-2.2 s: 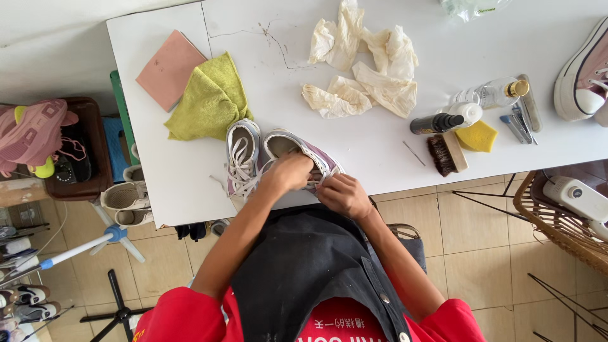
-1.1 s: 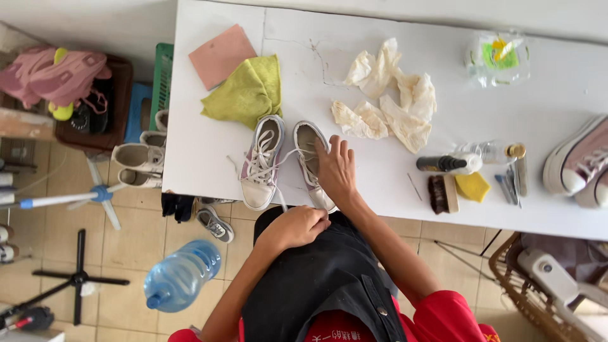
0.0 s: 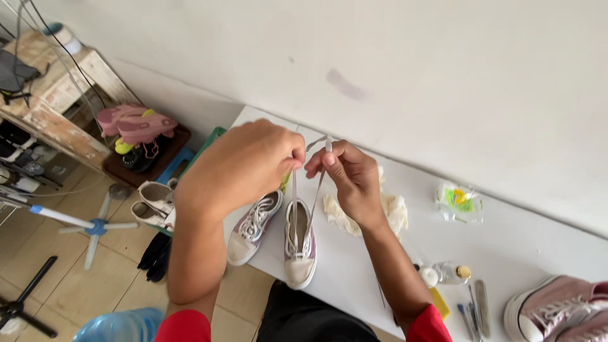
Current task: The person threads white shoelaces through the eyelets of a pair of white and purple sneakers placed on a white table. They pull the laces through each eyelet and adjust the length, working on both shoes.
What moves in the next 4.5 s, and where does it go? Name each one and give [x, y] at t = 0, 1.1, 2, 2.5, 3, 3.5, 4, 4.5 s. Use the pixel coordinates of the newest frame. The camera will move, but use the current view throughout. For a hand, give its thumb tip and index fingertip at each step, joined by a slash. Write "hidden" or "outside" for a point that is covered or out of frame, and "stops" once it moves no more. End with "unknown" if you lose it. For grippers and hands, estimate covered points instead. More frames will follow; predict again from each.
white shoelace: [303, 204] [321, 183] [302, 235] [303, 248] [297, 252] [297, 251] [297, 259] [302, 258]
left hand: [294, 164]/[288, 168] [329, 107]/[318, 95] [289, 223]/[294, 207] [299, 262]/[296, 250] [296, 258]/[294, 253] [296, 261]/[294, 252] [305, 263]/[303, 259] [303, 278]/[306, 281]
right hand: [324, 155]/[315, 169] [347, 67]/[349, 74] [328, 269]/[325, 262] [301, 258]/[302, 255] [298, 253]/[296, 249] [302, 244]/[303, 245] [301, 278]/[303, 283] [309, 263]/[308, 257]

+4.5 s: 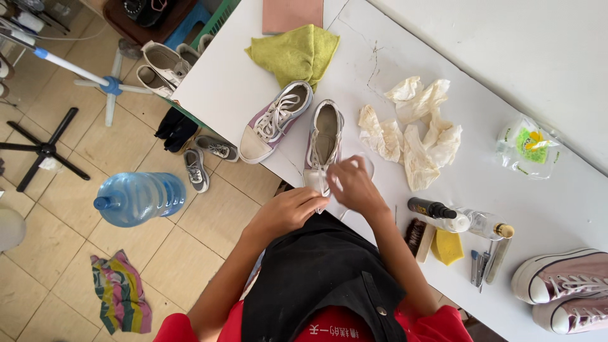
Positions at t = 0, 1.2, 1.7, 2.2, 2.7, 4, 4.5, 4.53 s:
white shoelace: [323, 178] [400, 169] [453, 116] [474, 141] [501, 145] [362, 181] [326, 166] [324, 167]
left hand: [322, 203]/[324, 207] outside unknown
right hand: [328, 180]/[328, 174] outside unknown

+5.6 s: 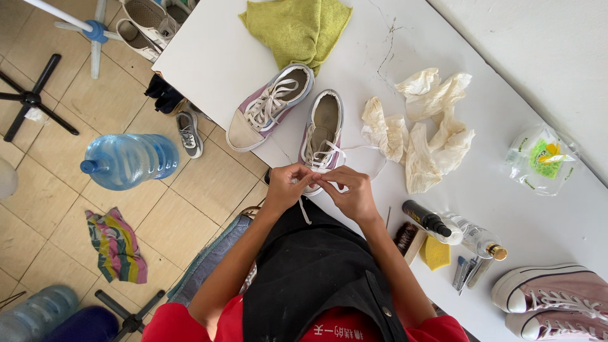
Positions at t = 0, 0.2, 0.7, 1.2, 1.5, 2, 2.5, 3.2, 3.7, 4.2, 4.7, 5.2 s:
white shoelace: [321, 167] [323, 167] [315, 165] [315, 164] [315, 162] [315, 162] [311, 162] [309, 162] [311, 162] [299, 162] [303, 172] [311, 170]
left hand: [320, 174]/[315, 178] [325, 188]/[321, 176] [285, 224]/[282, 212] [316, 169]/[316, 165] [312, 167]/[311, 173] [316, 181]/[313, 183] [304, 160]/[303, 153] [306, 157]/[306, 152] [306, 156]/[307, 153] [250, 195]/[243, 197] [283, 212]/[281, 210] [300, 180]/[298, 178]
right hand: [317, 181]/[316, 178] [328, 173]/[327, 170] [320, 163]/[318, 161] [316, 171]/[314, 166] [316, 170]/[310, 169] [324, 152]/[326, 152] [315, 154]/[316, 155] [311, 157]/[310, 152] [311, 155]/[311, 150] [315, 169]/[310, 151] [318, 178]/[321, 160] [324, 177]/[317, 159]

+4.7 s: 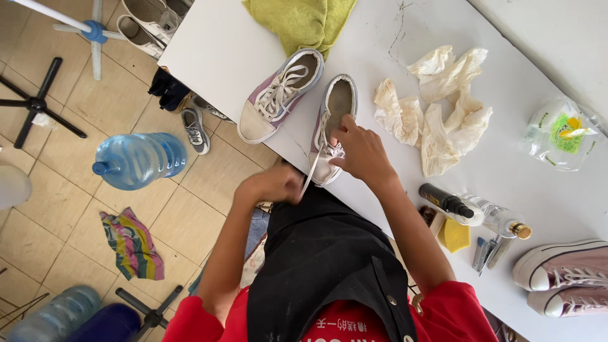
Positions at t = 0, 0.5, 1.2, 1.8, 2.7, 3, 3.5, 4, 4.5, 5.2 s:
white shoelace: [317, 160] [326, 157] [321, 152] [326, 152] [328, 152] [328, 151] [329, 153] [326, 151] [323, 154] [308, 169]
left hand: [299, 201]/[297, 200] [315, 168]/[312, 166] [306, 160]/[299, 161] [317, 144]/[316, 144] [323, 152]/[328, 138] [318, 147]/[315, 145] [323, 152]/[320, 143] [316, 137]/[315, 150] [311, 137]/[311, 132] [295, 187]/[302, 171]
right hand: [333, 165]/[336, 146] [340, 164]/[332, 145] [340, 153]/[331, 144] [335, 149]/[331, 146] [337, 142]/[336, 139] [336, 150]/[335, 146] [334, 146]/[334, 148] [340, 162]/[339, 151] [327, 174]/[324, 172] [299, 191]/[302, 190]

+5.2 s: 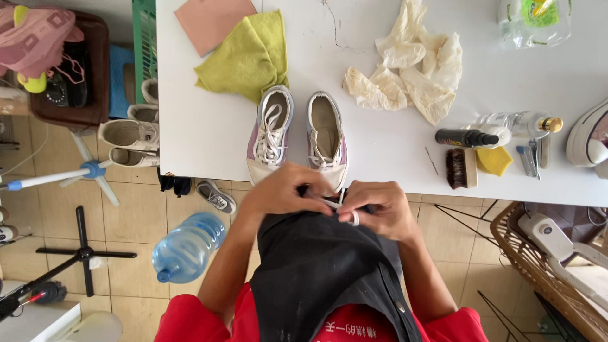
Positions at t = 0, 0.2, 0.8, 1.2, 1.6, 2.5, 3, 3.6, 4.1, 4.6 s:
white shoelace: [333, 195] [318, 176] [323, 173] [327, 173] [331, 167] stops
left hand: [332, 216]/[329, 198] [283, 161]/[275, 162] [311, 188]/[312, 177] [327, 184]/[322, 177] [334, 173]/[336, 167] [331, 162]/[331, 165] [328, 154]/[327, 156] [333, 155]/[333, 158] stops
right hand: [337, 219]/[339, 216] [352, 204]/[355, 199] [329, 178]/[330, 175] [332, 175]/[331, 172] [333, 170]/[332, 166] [337, 161]/[338, 166] [341, 145]/[348, 123] [337, 160]/[341, 157] stops

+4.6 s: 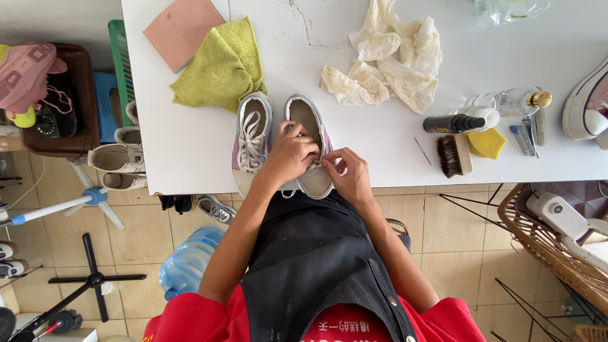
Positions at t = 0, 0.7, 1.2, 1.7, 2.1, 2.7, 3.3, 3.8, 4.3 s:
white shoelace: [317, 163] [327, 158] [338, 153] [347, 150] [329, 160] [324, 162] [326, 159] [322, 159] [330, 154]
left hand: [318, 156]/[316, 156] [318, 164]/[312, 159] [316, 168]/[308, 163] [317, 165]/[309, 161] [315, 162]/[312, 158] [309, 157]/[308, 158] [319, 161]/[312, 156] [310, 156]/[313, 154] [313, 169]/[311, 159]
right hand: [322, 162]/[327, 159] [349, 161]/[352, 160] [361, 151]/[362, 152] [366, 150]/[367, 151] [325, 158]/[331, 157] [322, 160]/[328, 156] [330, 158]/[328, 153] [322, 156]/[327, 154] [338, 153]/[342, 149]

